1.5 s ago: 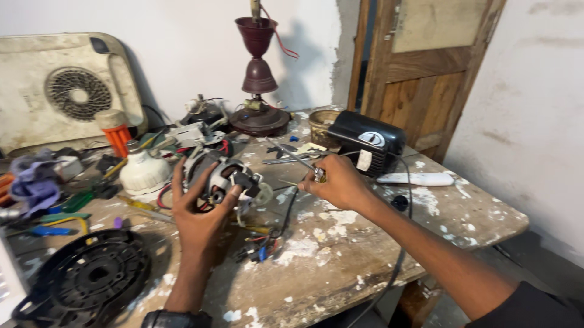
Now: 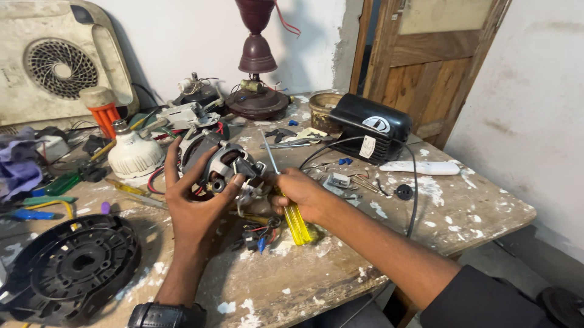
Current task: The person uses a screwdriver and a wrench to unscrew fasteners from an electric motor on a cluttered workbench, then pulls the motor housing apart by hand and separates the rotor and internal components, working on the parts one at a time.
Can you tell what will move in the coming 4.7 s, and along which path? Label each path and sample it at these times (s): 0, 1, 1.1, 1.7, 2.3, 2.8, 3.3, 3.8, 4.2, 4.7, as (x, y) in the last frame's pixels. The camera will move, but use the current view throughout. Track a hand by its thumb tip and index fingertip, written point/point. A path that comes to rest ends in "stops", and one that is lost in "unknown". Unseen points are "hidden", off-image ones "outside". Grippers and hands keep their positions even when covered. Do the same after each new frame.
electric motor with copper windings and shaft: (217, 166) (217, 186) (212, 185) (213, 191) (218, 193) (232, 178) (236, 181) (220, 187) (216, 179) (186, 147)
silver motor end housing with gearbox: (241, 175) (238, 199) (233, 200) (232, 204) (237, 210) (251, 212) (247, 220) (240, 222) (241, 218) (213, 188)
yellow-handled screwdriver: (290, 208) (287, 215) (285, 215) (289, 210) (299, 218) (297, 214) (292, 215) (294, 218) (302, 219) (314, 225)
black power cord with wire connectors: (261, 235) (260, 251) (260, 251) (260, 251) (260, 251) (260, 251) (260, 251) (260, 251) (260, 251) (251, 224)
left hand: (241, 182)/(217, 151) (205, 169)/(187, 162) (195, 169)/(172, 161) (187, 176)/(183, 163) (201, 180)/(187, 159) (220, 145)/(187, 116) (255, 172)/(236, 131) (216, 175)/(197, 142) (200, 174)/(189, 142) (144, 130)/(153, 115)
right hand: (262, 176)/(263, 184) (254, 188)/(256, 194) (249, 189)/(249, 196) (251, 186)/(249, 192) (240, 214)/(248, 216) (261, 224)/(249, 194) (264, 231)/(244, 185) (268, 251)/(245, 198) (265, 241)/(250, 188) (266, 233)/(250, 213)

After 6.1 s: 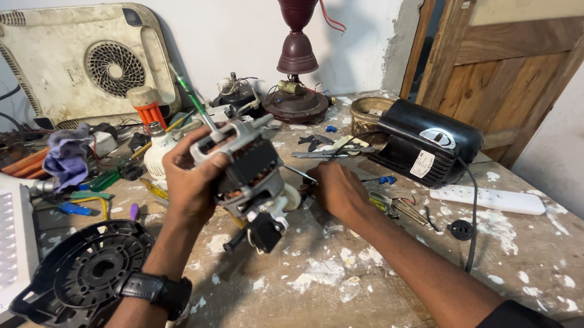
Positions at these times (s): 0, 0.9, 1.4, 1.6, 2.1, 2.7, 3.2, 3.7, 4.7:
electric motor with copper windings and shaft: (246, 166) (270, 187) (272, 185) (279, 180) (277, 177) (270, 178) (268, 184) (264, 175) (255, 169)
silver motor end housing with gearbox: (263, 206) (283, 227) (282, 228) (285, 231) (282, 230) (275, 230) (275, 239) (277, 226) (276, 215)
yellow-handled screwdriver: (312, 180) (359, 191) (349, 208) (354, 210) (338, 209) (332, 211) (331, 209) (336, 214) (334, 216)
black power cord with wire connectors: (312, 188) (346, 143) stops
left hand: (220, 159)/(219, 128) (275, 188)/(260, 142) (276, 175)/(256, 125) (292, 179)/(271, 122) (296, 185)/(225, 105) (286, 183)/(259, 135) (289, 229)/(253, 150) (270, 205)/(261, 176) (257, 188)/(253, 167)
right hand: (318, 187)/(310, 184) (319, 185)/(311, 159) (303, 213)/(289, 177) (314, 214)/(295, 171) (304, 211)/(286, 173) (296, 213)/(290, 172) (296, 212)/(296, 165) (293, 218)/(283, 172) (284, 222)/(275, 164)

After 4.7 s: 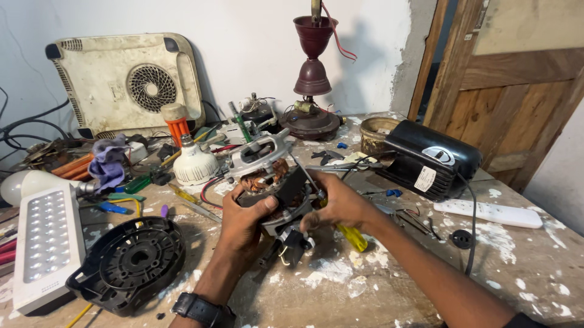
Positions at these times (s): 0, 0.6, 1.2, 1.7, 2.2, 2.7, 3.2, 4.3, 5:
electric motor with copper windings and shaft: (272, 182) (272, 182) (272, 182) (266, 181) (263, 178) (259, 176) (248, 176) (245, 173) (242, 173)
silver motor end housing with gearbox: (290, 226) (290, 216) (288, 214) (283, 214) (279, 212) (284, 202) (280, 192) (276, 193) (274, 195)
yellow-handled screwdriver: (345, 230) (352, 234) (351, 232) (345, 235) (345, 236) (351, 234) (348, 245) (287, 180) (282, 180)
left hand: (274, 200)/(269, 181) (266, 190)/(268, 183) (266, 190)/(268, 179) (251, 187)/(261, 182) (251, 188)/(260, 184) (259, 179)/(261, 178) (237, 172)/(254, 168) (239, 169)/(252, 166) (235, 170)/(244, 164)
right hand: (298, 233)/(290, 179) (290, 227)/(294, 196) (290, 228)/(292, 197) (285, 229)/(293, 197) (282, 229)/(287, 198) (282, 230)/(293, 188) (277, 229)/(283, 181) (267, 247)/(288, 176) (264, 249)/(291, 176)

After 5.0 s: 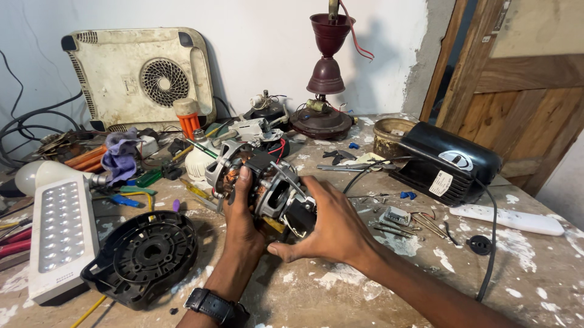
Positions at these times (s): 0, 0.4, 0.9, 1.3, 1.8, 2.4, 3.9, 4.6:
electric motor with copper windings and shaft: (252, 175) (251, 173) (248, 171) (247, 169) (245, 168) (246, 168) (253, 162) (264, 164)
silver motor end housing with gearbox: (285, 199) (286, 198) (282, 196) (282, 196) (280, 197) (282, 199) (289, 190) (301, 193)
yellow-handled screwdriver: (294, 184) (293, 185) (288, 184) (289, 185) (286, 188) (285, 201) (302, 183) (310, 206)
left hand: (245, 172)/(254, 166) (243, 172)/(251, 165) (239, 172)/(247, 161) (237, 172)/(244, 160) (232, 172)/(242, 160) (228, 173)/(244, 160) (228, 152)/(245, 144) (240, 155)/(256, 144)
right hand: (274, 256)/(303, 179) (274, 257)/(300, 174) (276, 258)/(299, 175) (275, 260)/(303, 175) (276, 262)/(299, 176) (272, 266)/(298, 177) (277, 252)/(308, 163) (294, 253)/(316, 173)

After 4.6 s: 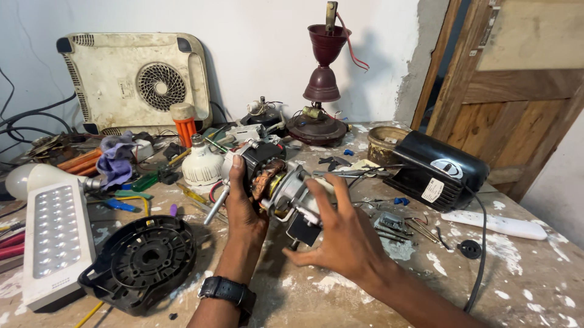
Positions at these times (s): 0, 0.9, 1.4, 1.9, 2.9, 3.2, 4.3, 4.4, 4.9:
electric motor with copper windings and shaft: (259, 169) (258, 166) (261, 166) (259, 165) (247, 165) (246, 166) (239, 170) stops
silver motor end housing with gearbox: (296, 199) (300, 201) (304, 204) (305, 203) (302, 199) (301, 200) (294, 216) (295, 215) (290, 221)
yellow-handled screwdriver: (305, 211) (315, 194) (327, 192) (324, 189) (313, 192) (374, 269) (306, 235) (307, 236) (317, 247)
left hand: (236, 160)/(252, 150) (230, 159)/(248, 149) (234, 159)/(252, 148) (230, 158)/(248, 145) (220, 161)/(236, 148) (217, 161)/(232, 148) (199, 168)/(231, 152) (197, 170)/(227, 153) (194, 170)/(233, 150)
right hand: (288, 258)/(311, 179) (286, 257)/(317, 178) (291, 263)/(328, 178) (295, 259)/(324, 173) (300, 262)/(318, 176) (294, 258)/(318, 169) (289, 275)/(310, 198) (289, 274)/(312, 201) (299, 270)/(319, 210)

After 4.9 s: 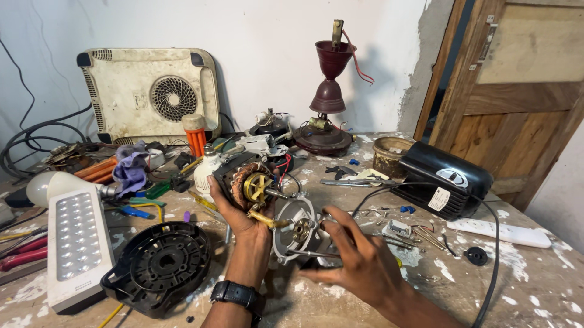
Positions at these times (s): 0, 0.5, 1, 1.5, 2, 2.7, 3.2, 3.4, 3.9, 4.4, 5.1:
electric motor with copper windings and shaft: (245, 180) (256, 179) (261, 182) (260, 182) (264, 184) (273, 175) (267, 173) (271, 171) (274, 171) (268, 174) (274, 172)
silver motor end housing with gearbox: (297, 230) (307, 227) (308, 237) (306, 224) (312, 236) (322, 233) (322, 217) (322, 214) (317, 222) (316, 227) (315, 229)
yellow-handled screwdriver: (323, 255) (336, 239) (342, 226) (329, 209) (358, 208) (364, 207) (319, 167) (318, 157) (315, 159) (363, 169) (314, 160)
left hand: (206, 181)/(242, 161) (216, 177)/(264, 159) (220, 175)/(271, 153) (222, 177)/(264, 163) (225, 183)/(266, 171) (241, 176)/(273, 165) (257, 170)/(267, 166) (264, 164)/(269, 167) (272, 168)/(250, 170) (266, 171)/(251, 178) (273, 172)/(254, 171)
right hand: (306, 277)/(325, 219) (312, 264)/(331, 199) (323, 259)/(329, 208) (334, 224)/(320, 197) (347, 248)/(324, 203) (313, 199)/(319, 202) (324, 175)/(330, 178) (314, 172)/(315, 172) (318, 174)/(319, 174) (326, 163)/(315, 159) (314, 180)/(322, 180)

